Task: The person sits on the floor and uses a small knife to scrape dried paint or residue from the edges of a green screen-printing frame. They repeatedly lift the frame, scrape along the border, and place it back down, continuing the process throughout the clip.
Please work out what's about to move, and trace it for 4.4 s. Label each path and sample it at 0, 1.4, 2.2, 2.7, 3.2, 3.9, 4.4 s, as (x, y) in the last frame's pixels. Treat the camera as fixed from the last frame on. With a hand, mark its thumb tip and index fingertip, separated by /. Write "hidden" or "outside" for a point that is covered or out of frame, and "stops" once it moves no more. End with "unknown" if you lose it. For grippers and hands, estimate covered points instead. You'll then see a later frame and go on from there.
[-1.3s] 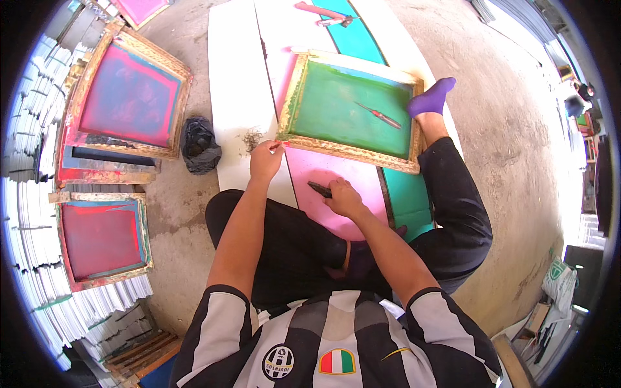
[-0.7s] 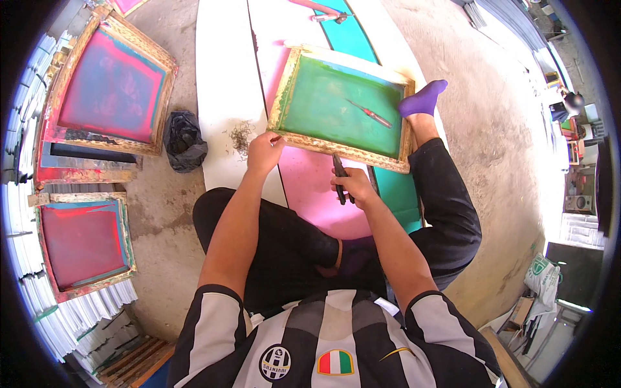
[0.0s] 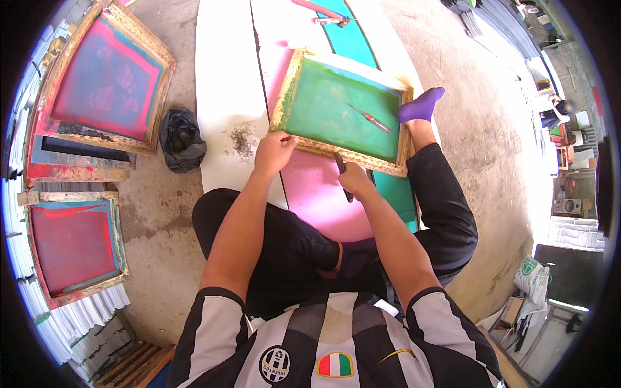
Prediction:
black-handled pliers: (343, 173) (328, 182) (340, 175) (341, 172) (338, 170) (318, 182) (329, 178)
left hand: (297, 139)/(289, 138) (304, 162)/(302, 155) (253, 145)/(248, 144) (249, 135)/(237, 143) (256, 132)/(246, 142) (304, 166)/(302, 162) (277, 145)/(275, 144)
right hand: (343, 176)/(344, 176) (322, 190)/(322, 187) (333, 177)/(335, 179) (338, 178)/(340, 178) (338, 177)/(337, 179) (314, 189)/(313, 189) (323, 179)/(322, 179)

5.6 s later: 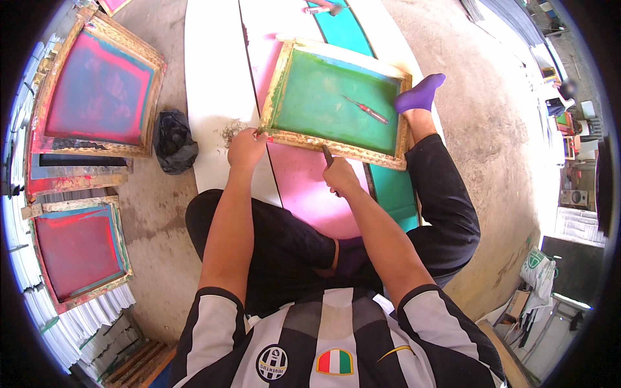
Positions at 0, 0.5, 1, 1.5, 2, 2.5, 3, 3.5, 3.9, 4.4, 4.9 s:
black-handled pliers: (330, 163) (326, 168) (311, 178) (325, 172) (331, 163) (329, 161) (323, 163) (323, 161) (333, 170) (329, 175) (335, 172)
left hand: (265, 133)/(256, 133) (265, 135)/(256, 133) (299, 163)/(299, 159) (280, 145)/(275, 145) (249, 141)/(238, 147) (265, 147)/(254, 155) (262, 157)/(253, 160) (272, 179)/(265, 175) (286, 162)/(283, 139) (292, 154)/(290, 135) (296, 166)/(296, 139)
right hand: (330, 171)/(330, 176) (320, 175)/(319, 175) (304, 189)/(302, 183) (316, 170)/(317, 175) (322, 164)/(325, 171) (325, 168)/(326, 172) (316, 164)/(317, 166) (316, 160)/(317, 159) (326, 165)/(324, 164) (323, 173)/(321, 177) (331, 176)/(335, 179)

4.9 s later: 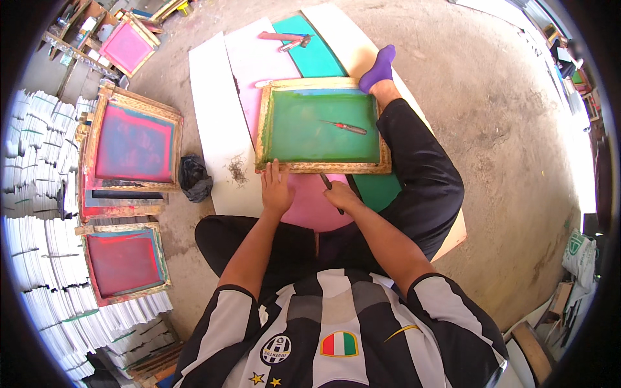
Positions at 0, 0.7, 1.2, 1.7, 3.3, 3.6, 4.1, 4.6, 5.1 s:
black-handled pliers: (329, 187) (327, 183) (324, 178) (325, 186) (320, 184) (319, 187) (323, 180) (323, 174) (321, 180)
left hand: (293, 187)/(287, 164) (304, 197)/(294, 171) (307, 196)/(293, 171) (301, 194)/(292, 174) (263, 178)/(260, 172) stops
right hand: (324, 191)/(331, 194) (323, 188)/(329, 190) (323, 184)/(333, 185) (320, 189)/(322, 194) (319, 193)/(321, 193) (313, 195)/(315, 194) (318, 184)/(326, 186) (323, 182)/(329, 180) (319, 189)/(323, 188)

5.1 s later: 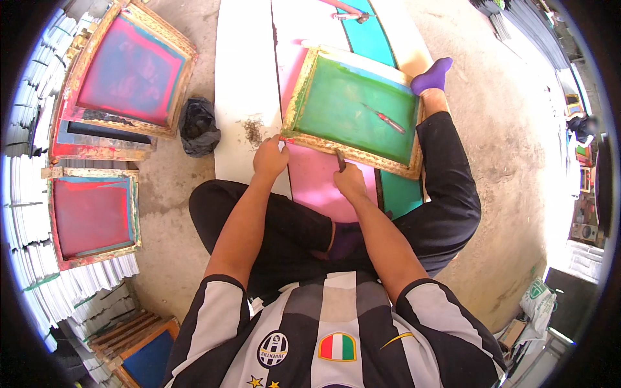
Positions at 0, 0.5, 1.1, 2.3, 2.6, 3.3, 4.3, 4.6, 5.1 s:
black-handled pliers: (342, 164) (346, 163) (349, 158) (328, 176) (328, 177) (280, 165) (344, 172) stops
left hand: (285, 148)/(279, 137) (285, 149)/(279, 135) (290, 147)/(282, 138) (314, 167)/(317, 162) (309, 166)/(311, 162) (256, 151)/(255, 153) (272, 142)/(265, 143) (294, 144)/(286, 146) (295, 150)/(289, 151)
right hand: (339, 173)/(340, 173) (342, 168)/(346, 168) (349, 165)/(355, 164) (326, 185)/(328, 181) (324, 185)/(325, 182) (274, 169)/(280, 173) (336, 174)/(335, 165) (340, 175)/(339, 170) (336, 172)/(336, 174)

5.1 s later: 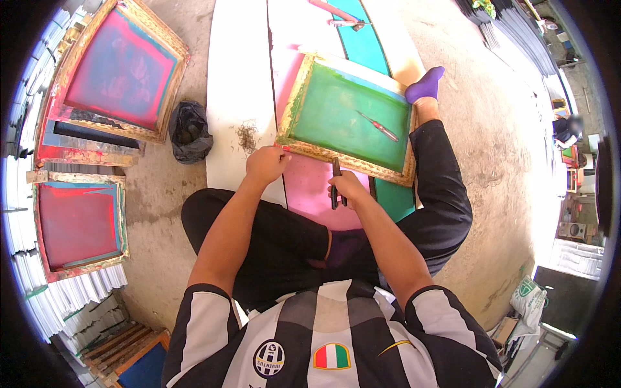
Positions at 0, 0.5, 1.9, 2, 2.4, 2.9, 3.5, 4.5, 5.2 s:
black-handled pliers: (337, 178) (338, 176) (336, 179) (336, 178) (340, 175) (337, 172) (315, 185) (337, 176) (332, 173)
left hand: (288, 158)/(282, 158) (289, 156)/(282, 156) (287, 161)/(281, 162) (288, 161)/(281, 162) (289, 158)/(284, 156) (293, 158)/(286, 159) (304, 174)/(304, 170) (258, 141)/(244, 147) (268, 139)/(255, 148)
right hand: (329, 180)/(330, 182) (332, 178)/(335, 179) (331, 182)/(333, 183) (331, 180)/(334, 183) (335, 179)/(337, 178) (337, 180)/(339, 171) (314, 193)/(315, 188) (333, 180)/(335, 183) (333, 180)/(334, 177)

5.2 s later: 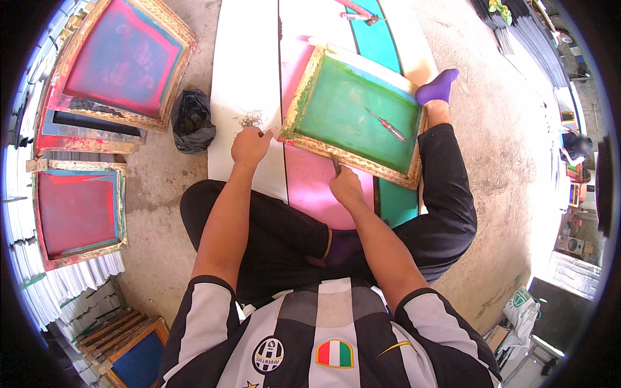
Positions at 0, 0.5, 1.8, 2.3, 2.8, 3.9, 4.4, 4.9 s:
left hand: (273, 131)/(260, 139) (278, 137)/(265, 145) (293, 149)/(286, 147) (286, 149)/(279, 148) (296, 153)/(289, 151) (281, 137)/(275, 143) (247, 123)/(247, 137) (257, 124)/(255, 135)
right hand: (337, 177)/(338, 174) (336, 176)/(334, 176) (328, 174)/(329, 179) (324, 172)/(322, 179) (328, 175)/(326, 180) (331, 176)/(330, 181) (331, 174)/(332, 180) (334, 174)/(342, 174)

